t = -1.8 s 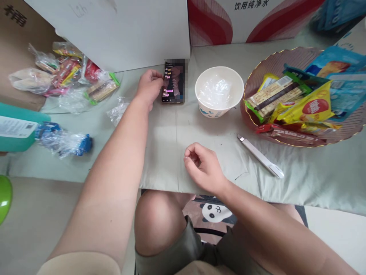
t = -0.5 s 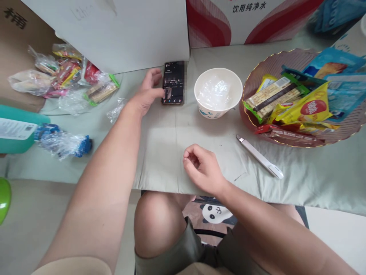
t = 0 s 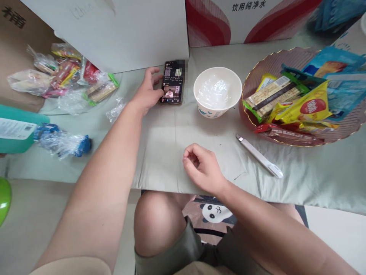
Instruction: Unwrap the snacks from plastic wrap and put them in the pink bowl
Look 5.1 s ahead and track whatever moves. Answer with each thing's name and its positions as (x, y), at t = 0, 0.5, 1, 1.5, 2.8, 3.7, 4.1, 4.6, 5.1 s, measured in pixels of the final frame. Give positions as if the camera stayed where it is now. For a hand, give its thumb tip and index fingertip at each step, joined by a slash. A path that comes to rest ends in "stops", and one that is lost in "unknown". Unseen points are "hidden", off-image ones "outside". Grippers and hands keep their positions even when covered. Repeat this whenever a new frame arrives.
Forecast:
left hand: (171, 92)/(162, 68) (167, 99)/(164, 71) (168, 99)/(166, 73) (169, 96)/(163, 72) (171, 96)/(165, 79) (165, 89)/(168, 79) unknown

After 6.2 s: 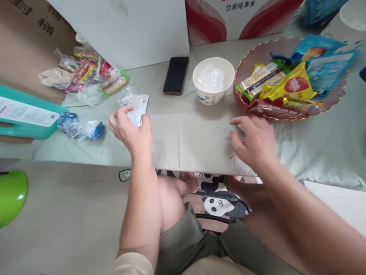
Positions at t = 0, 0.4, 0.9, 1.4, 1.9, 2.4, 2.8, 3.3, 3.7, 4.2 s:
white utility knife: (241, 134) (243, 138) (232, 139) (248, 180) (253, 177) (265, 160) (264, 156) (258, 158) (269, 149) (252, 160)
clear plastic wrap sheet: (134, 106) (136, 108) (143, 113) (212, 149) (227, 150) (236, 146) (231, 140) (237, 149) (234, 138) (239, 135)
white snack packets: (137, 108) (138, 108) (143, 112) (212, 144) (226, 145) (235, 145) (230, 139) (236, 147) (231, 136) (238, 133)
left hand: (144, 120)/(136, 109) (147, 120)/(140, 114) (150, 121)/(135, 105) (213, 146)/(194, 116) (228, 152)/(224, 126) (233, 154)/(234, 145) (238, 154)/(231, 141) (232, 158)/(236, 140) (229, 144)/(232, 139) (233, 146)/(234, 144)
right hand: (233, 133)/(229, 127) (239, 141)/(238, 131) (233, 143)/(227, 136) (229, 172)/(220, 155) (231, 173)/(223, 174) (241, 155)/(244, 165) (244, 153)/(246, 148) (242, 157)/(232, 145) (263, 149)/(253, 140) (249, 146)/(243, 160)

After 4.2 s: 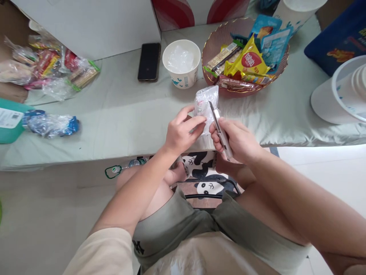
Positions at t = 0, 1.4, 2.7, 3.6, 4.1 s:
white utility knife: (221, 131) (250, 118) stops
clear plastic wrap sheet: (206, 109) (197, 115) (182, 139) (184, 143) (184, 134)
white snack packets: (206, 109) (196, 116) (186, 131) (183, 133) (182, 120)
left hand: (203, 121)/(205, 120) (179, 115)/(181, 114) (151, 156)/(151, 158) (167, 139)/(174, 133) (160, 138)/(164, 117)
right hand: (214, 118)/(211, 131) (208, 127)/(205, 111) (211, 152)/(213, 156) (193, 139)/(181, 126) (191, 122)/(194, 121)

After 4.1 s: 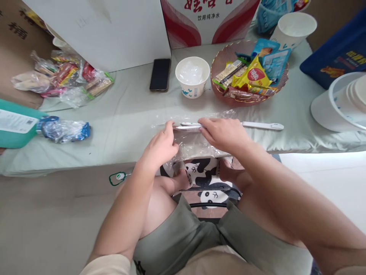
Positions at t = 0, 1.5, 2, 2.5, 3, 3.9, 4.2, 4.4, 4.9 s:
clear plastic wrap sheet: (193, 140) (193, 131) (194, 130) (196, 128) (193, 128) (201, 131) (201, 125) (201, 127) (205, 138)
white snack packets: (190, 127) (299, 16) (268, 66) (277, 62) stops
left hand: (171, 143)/(174, 123) (213, 130)/(214, 117) unknown
right hand: (201, 128)/(203, 128) (289, 43)/(282, 46) (275, 72)/(273, 55) (241, 121)/(239, 117) (224, 134)/(219, 132) (227, 133)/(221, 128) (240, 146)/(241, 146) (224, 159)/(227, 160) (233, 161)/(234, 166)

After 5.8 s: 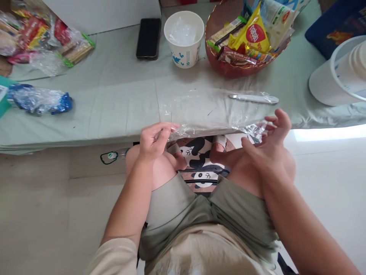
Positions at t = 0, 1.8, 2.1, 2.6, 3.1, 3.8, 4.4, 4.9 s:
clear plastic wrap sheet: (214, 113) (202, 96) (197, 94) (195, 103) (196, 108) (193, 105) (189, 105) (202, 122)
left hand: (169, 126)/(177, 130) (161, 91)/(166, 91) (154, 84)/(157, 85) (155, 91)/(159, 95) (158, 96)/(154, 85) (162, 95)/(161, 80) (163, 105)/(154, 101) (175, 126)/(193, 114)
right hand: (242, 140)/(268, 112) (244, 82)/(245, 90) (239, 82)/(233, 92) (228, 94)/(226, 98) (218, 101)/(215, 90) (196, 124)/(193, 113) (190, 122)/(179, 117) (203, 129)/(201, 131)

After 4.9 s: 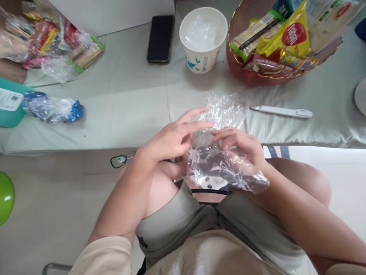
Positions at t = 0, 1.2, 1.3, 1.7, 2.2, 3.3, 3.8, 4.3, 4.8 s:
clear plastic wrap sheet: (222, 141) (212, 117) (210, 117) (207, 119) (214, 115) (214, 116) (218, 115) (226, 122) (220, 117)
left hand: (189, 142)/(211, 131) (189, 128)/(181, 138) (190, 127)/(181, 139) (202, 137)/(200, 123) (194, 123)/(201, 122) (210, 118)/(210, 110) (230, 121)/(227, 117) (222, 122)/(218, 120) (221, 121)/(219, 113)
right hand: (223, 152)/(221, 154) (238, 112)/(245, 97) (232, 121)/(231, 111) (210, 137)/(207, 127) (225, 123)/(227, 112) (220, 127)/(214, 125) (231, 120)/(228, 123) (228, 121)/(227, 120) (221, 121)/(225, 111)

